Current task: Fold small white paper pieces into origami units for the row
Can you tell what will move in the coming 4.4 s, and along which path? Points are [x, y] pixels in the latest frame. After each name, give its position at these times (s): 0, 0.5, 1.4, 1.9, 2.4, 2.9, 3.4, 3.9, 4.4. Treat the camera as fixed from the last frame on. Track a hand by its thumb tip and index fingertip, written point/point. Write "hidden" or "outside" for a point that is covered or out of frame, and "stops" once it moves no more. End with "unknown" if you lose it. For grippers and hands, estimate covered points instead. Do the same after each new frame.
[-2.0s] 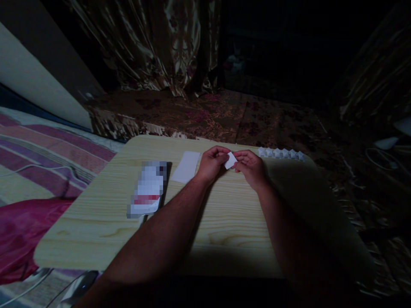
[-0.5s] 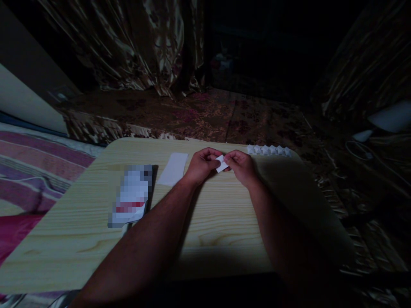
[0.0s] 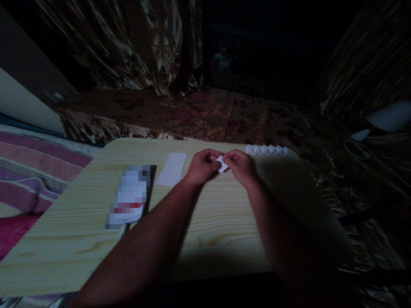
left hand: [223, 164]/[221, 157] [222, 160]/[221, 159] [221, 159]/[220, 161] [218, 154]/[217, 157] [218, 154]/[218, 157] [218, 154]/[217, 157] [218, 154]/[217, 156] [220, 154]/[219, 157] [222, 159]/[221, 156]

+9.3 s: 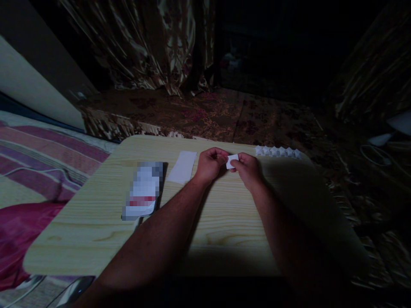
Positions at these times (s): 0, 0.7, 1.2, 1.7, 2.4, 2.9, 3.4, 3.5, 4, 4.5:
left hand: [228, 158]/[227, 156] [227, 158]/[227, 156] [228, 157]/[227, 156] [230, 159]/[229, 155] [229, 159]/[228, 151] [228, 159]/[227, 147] [230, 160]/[230, 153] [230, 159]/[229, 153] [230, 159]/[228, 154] [230, 160]/[228, 156]
right hand: [233, 162]/[231, 161] [233, 163]/[231, 162] [232, 164]/[231, 163] [232, 162]/[232, 163] [237, 154]/[235, 154] [238, 156]/[236, 154] [236, 160]/[235, 154] [235, 160]/[235, 155] [233, 158]/[235, 156] [233, 160]/[233, 158]

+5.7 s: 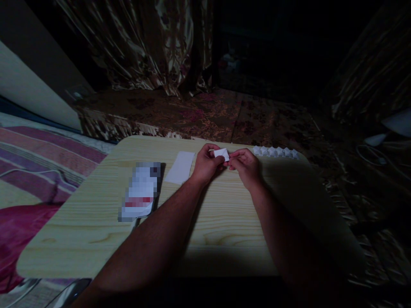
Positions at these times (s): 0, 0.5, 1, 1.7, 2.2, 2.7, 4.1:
small folded white paper: [222, 155] [224, 155] [227, 162] stops
left hand: [226, 158]/[219, 150] [227, 157]/[226, 154] [228, 158]/[225, 155] [228, 158]/[226, 155] [229, 158]/[226, 156] [228, 159]/[226, 156] [229, 162]/[226, 160]

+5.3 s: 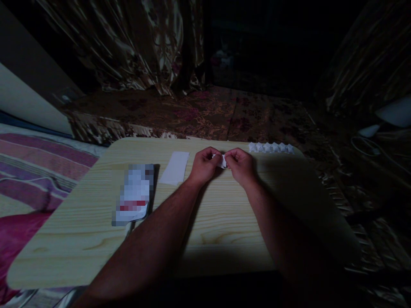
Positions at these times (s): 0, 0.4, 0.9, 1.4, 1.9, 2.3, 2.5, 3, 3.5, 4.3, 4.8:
small folded white paper: [221, 160] [219, 155] [219, 151] [222, 155] [225, 153] [224, 153] [223, 153] [225, 153] [223, 153] [223, 153] [222, 157]
left hand: [222, 156]/[221, 157] [225, 160]/[220, 153] [223, 158]/[217, 148] [227, 162]/[221, 150] [226, 162]/[221, 151] [227, 164]/[224, 155] [227, 163]/[224, 156] [229, 163]/[225, 155] [225, 162]/[223, 154] [226, 162]/[224, 155] [219, 154]/[217, 154]

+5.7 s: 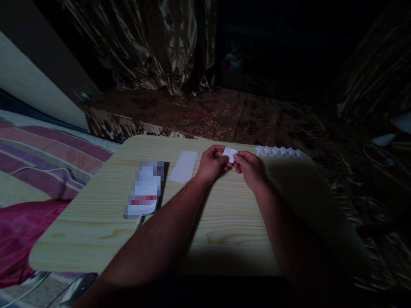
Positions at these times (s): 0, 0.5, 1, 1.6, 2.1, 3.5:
left hand: [231, 158]/[227, 151] [234, 165]/[235, 157] [233, 161]/[231, 151] stops

